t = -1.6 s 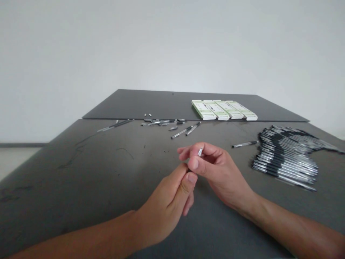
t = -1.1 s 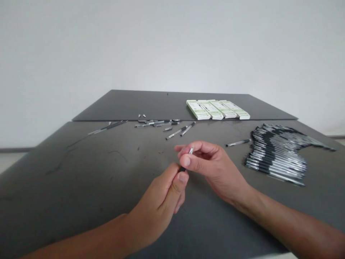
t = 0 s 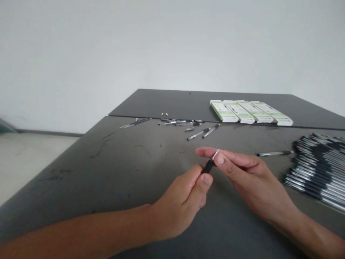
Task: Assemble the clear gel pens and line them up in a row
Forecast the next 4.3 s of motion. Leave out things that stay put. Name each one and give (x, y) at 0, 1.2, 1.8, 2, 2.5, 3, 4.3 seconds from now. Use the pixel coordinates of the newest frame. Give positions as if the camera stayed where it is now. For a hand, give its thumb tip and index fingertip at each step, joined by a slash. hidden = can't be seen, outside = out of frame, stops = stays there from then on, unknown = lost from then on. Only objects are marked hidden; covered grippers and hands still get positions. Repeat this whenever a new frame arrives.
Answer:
clear gel pen with black grip and silver tip: (206, 170) (208, 176) (207, 174) (207, 174) (202, 168) (207, 178) (209, 178)
clear pen cap with black clip: hidden hidden (162, 128) (159, 126) (219, 133) (238, 165) (229, 171)
left hand: (213, 173)/(206, 194) (215, 187)/(201, 194) (213, 185)/(200, 193) (213, 185)/(200, 192) (208, 173)/(196, 193) (214, 181)/(206, 199) (213, 181)/(209, 194)
right hand: (214, 158)/(200, 152) (163, 125)/(163, 122) (162, 129)/(162, 128) (158, 126)/(157, 127) (219, 140)/(215, 134) (246, 167)/(234, 156) (234, 172)/(218, 164)

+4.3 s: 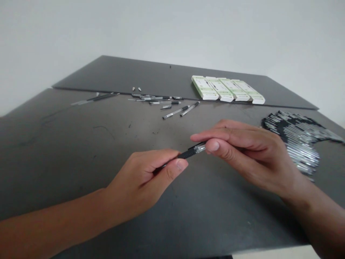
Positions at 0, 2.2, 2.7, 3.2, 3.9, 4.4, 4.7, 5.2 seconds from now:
clear gel pen with black grip and silver tip: (179, 158) (333, 134) hidden hidden hidden hidden hidden hidden
clear pen cap with black clip: (200, 147) (325, 129) hidden hidden hidden hidden hidden hidden
clear pen barrel with black grip: hidden hidden hidden hidden hidden (127, 97) (128, 96) (120, 93)
right hand: (206, 148)/(189, 140) (330, 130)/(331, 129) outside unknown

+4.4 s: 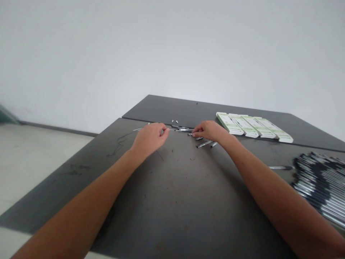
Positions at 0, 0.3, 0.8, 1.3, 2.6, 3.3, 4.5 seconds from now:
clear pen barrel with black grip: (174, 129) (175, 130) (173, 129) (155, 108) (155, 104) (179, 111) (223, 178)
thin black ink refill: hidden hidden hidden hidden (164, 124) (266, 163) (342, 144)
left hand: (167, 130)/(166, 134) (173, 129)/(171, 130) (177, 130)/(175, 134) (151, 113)/(153, 114) (151, 109)/(152, 111) (174, 119)/(173, 120) (219, 181)/(229, 184)
right hand: (193, 134)/(194, 131) (187, 130)/(187, 131) (174, 134)/(174, 131) (184, 130)/(188, 129) (167, 123)/(167, 125) (238, 147)/(232, 145) (296, 161)/(275, 160)

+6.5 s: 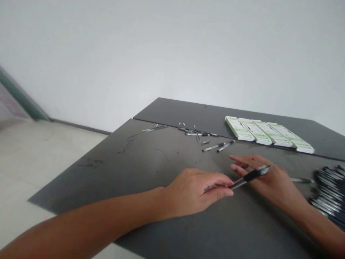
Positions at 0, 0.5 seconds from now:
right hand: (235, 167)/(229, 158) (192, 126)/(194, 126)

